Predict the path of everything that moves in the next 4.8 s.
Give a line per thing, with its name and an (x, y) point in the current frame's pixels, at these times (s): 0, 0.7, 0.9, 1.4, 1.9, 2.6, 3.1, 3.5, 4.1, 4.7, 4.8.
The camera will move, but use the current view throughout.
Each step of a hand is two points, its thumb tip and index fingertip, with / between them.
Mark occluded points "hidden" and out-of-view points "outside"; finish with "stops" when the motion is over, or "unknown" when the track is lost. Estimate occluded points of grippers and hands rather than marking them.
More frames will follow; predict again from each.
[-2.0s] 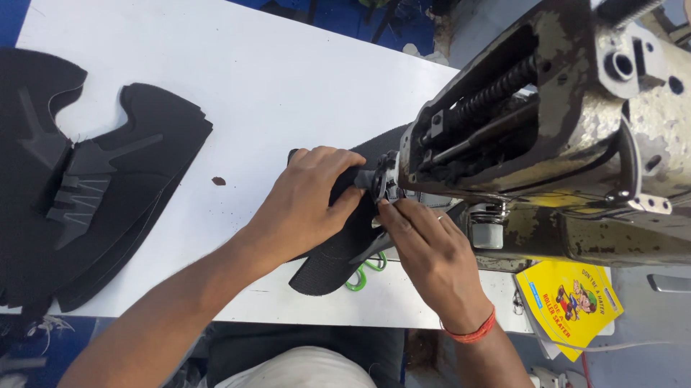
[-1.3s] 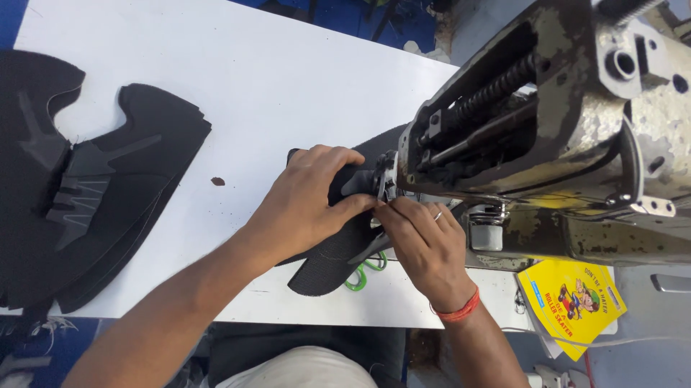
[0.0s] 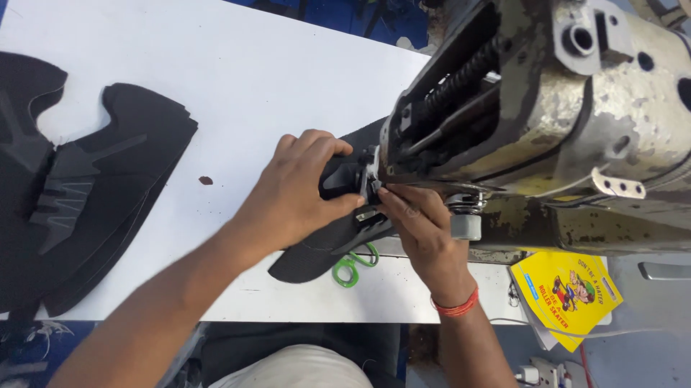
black shoe upper with grey trim: (341, 210) (343, 206) (342, 205) (353, 195) (350, 178) (351, 171) (350, 161) (357, 165) (336, 180) (351, 164) (357, 165)
left hand: (358, 206)/(343, 155) (355, 206)/(351, 148) (352, 202)/(348, 145) (338, 179)/(339, 174) (344, 198)/(309, 192) (337, 192)/(335, 192) (335, 182)/(299, 173) (334, 181)/(311, 172) (365, 219)/(366, 213) (352, 192)/(343, 171) (349, 190)/(342, 169)
right hand: (382, 211)/(380, 191) (381, 204)/(382, 185) (367, 236)/(369, 217) (416, 233)/(412, 233) (406, 226)/(375, 192) (407, 211)/(375, 183) (399, 218)/(376, 183) (388, 261)/(403, 226) (448, 191)/(465, 168) (435, 226)/(444, 218) (422, 244)/(426, 225)

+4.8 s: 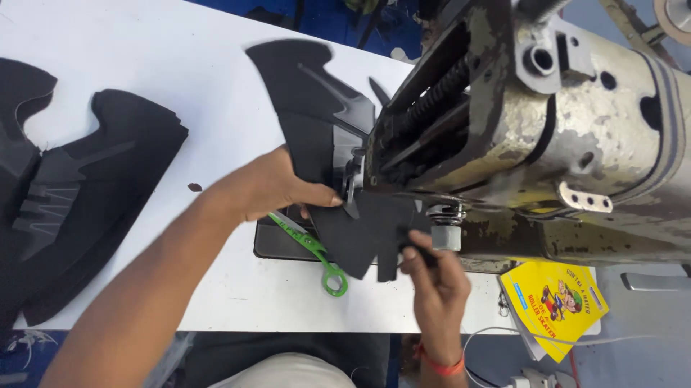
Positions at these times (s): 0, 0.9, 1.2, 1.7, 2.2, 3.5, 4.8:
black shoe upper with grey trim: (343, 175) (349, 183) (344, 179) (328, 144) (307, 150) stops
black shoe upper with grey trim: (35, 205) (35, 205) (35, 205) (35, 205) (35, 205) outside outside
left hand: (335, 200)/(330, 179) (351, 205)/(353, 157) (343, 205)/(352, 147) (321, 194)/(308, 127) (299, 221)/(281, 170) outside outside/(280, 374)
right hand: (409, 254)/(414, 235) (395, 246)/(404, 228) (389, 246)/(397, 231) (424, 195)/(442, 187) (371, 274)/(387, 228) (416, 268)/(433, 237) (379, 356)/(371, 330)

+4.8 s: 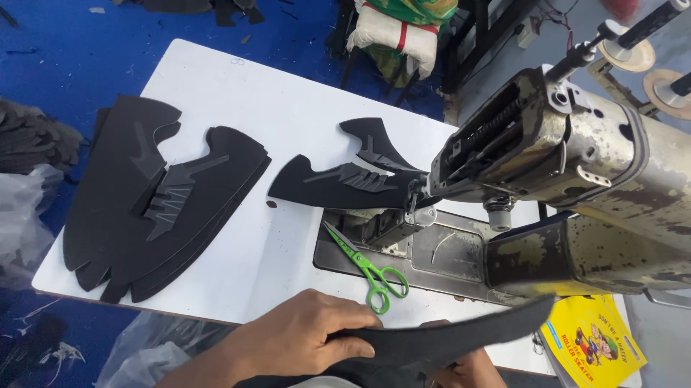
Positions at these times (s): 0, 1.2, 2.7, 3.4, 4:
left hand: (370, 357)/(374, 331) (367, 360)/(374, 340) (378, 360)/(390, 342) (379, 357)/(391, 340) (383, 361)/(383, 345)
right hand: (423, 366)/(416, 340) (423, 358)/(415, 338) (417, 343)/(421, 342) (428, 347)/(423, 335) (424, 351)/(422, 334)

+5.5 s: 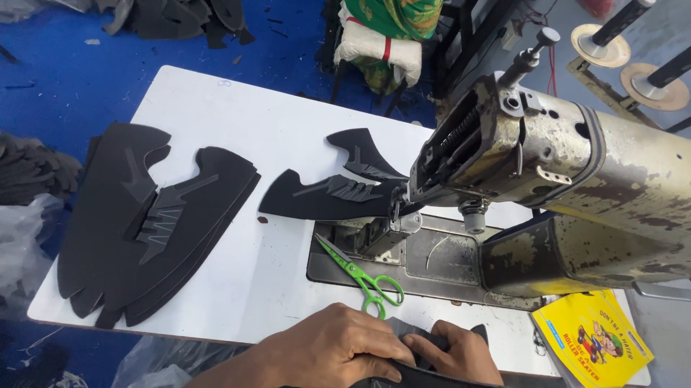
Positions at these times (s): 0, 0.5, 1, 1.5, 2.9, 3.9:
black shoe upper with grey trim: (416, 369) (400, 343) (393, 339) (382, 342) (401, 337) (404, 331)
left hand: (395, 380)/(409, 364) (384, 340)/(395, 304) (386, 313)/(393, 305) (392, 327)/(385, 329) (390, 331)/(376, 332) (395, 332)/(376, 328)
right hand: (413, 340)/(432, 353) (435, 347)/(430, 326) (471, 384)/(467, 366) (397, 345)/(405, 322) (433, 342)/(437, 321) (413, 346)/(437, 321)

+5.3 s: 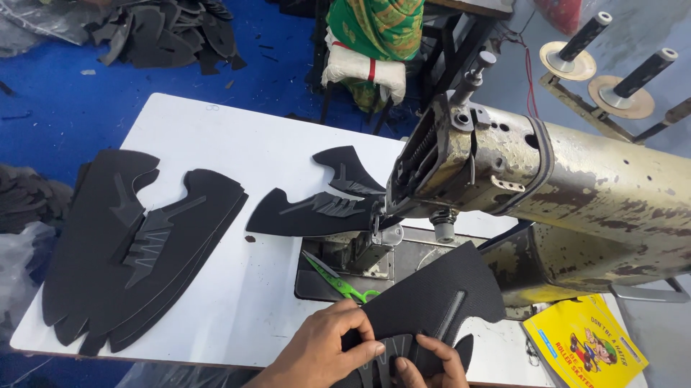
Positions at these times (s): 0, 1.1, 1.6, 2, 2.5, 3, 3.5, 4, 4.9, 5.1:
black shoe upper with grey trim: (395, 343) (395, 341) (392, 336) (388, 337) (375, 331) (373, 326) stops
left hand: (380, 350)/(362, 346) (384, 351)/(363, 344) (381, 342)/(360, 337) (379, 338)/(358, 334) (373, 315)/(353, 317) (372, 312)/(346, 313) (366, 307)/(340, 310) stops
right hand: (404, 359)/(422, 340) (400, 357)/(408, 344) (398, 356)/(407, 340) (402, 352)/(414, 325) (431, 329)/(433, 295) (423, 323)/(426, 291) (432, 309)/(423, 283) (423, 310)/(410, 291) (394, 322)/(410, 287) (391, 324)/(409, 298)

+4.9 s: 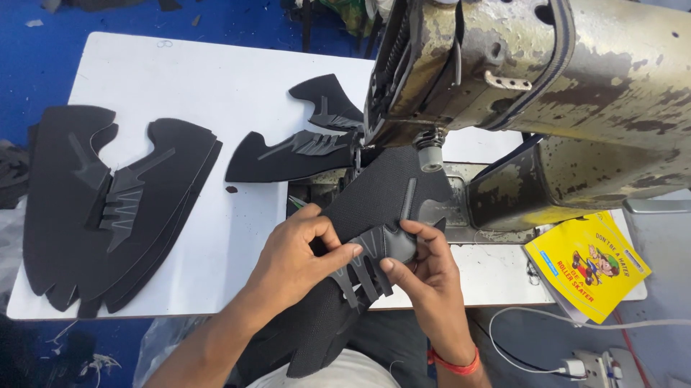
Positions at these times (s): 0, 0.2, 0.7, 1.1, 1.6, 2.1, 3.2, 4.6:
black shoe upper with grey trim: (362, 266) (361, 267) (347, 268) (341, 263) (327, 235) (331, 207) (334, 189) (333, 193)
left hand: (356, 253)/(327, 259) (355, 254)/(327, 259) (355, 247)/(343, 221) (355, 240)/(358, 221) (340, 208)/(345, 186) (343, 180)/(346, 170) (344, 182)/(336, 131) (356, 184)/(333, 142)
right hand: (386, 262)/(401, 225) (384, 265)/(401, 236) (379, 274)/(379, 253) (371, 271)/(373, 251) (351, 243)/(356, 228) (358, 206)/(360, 189) (365, 182)/(359, 162) (364, 194)/(359, 178)

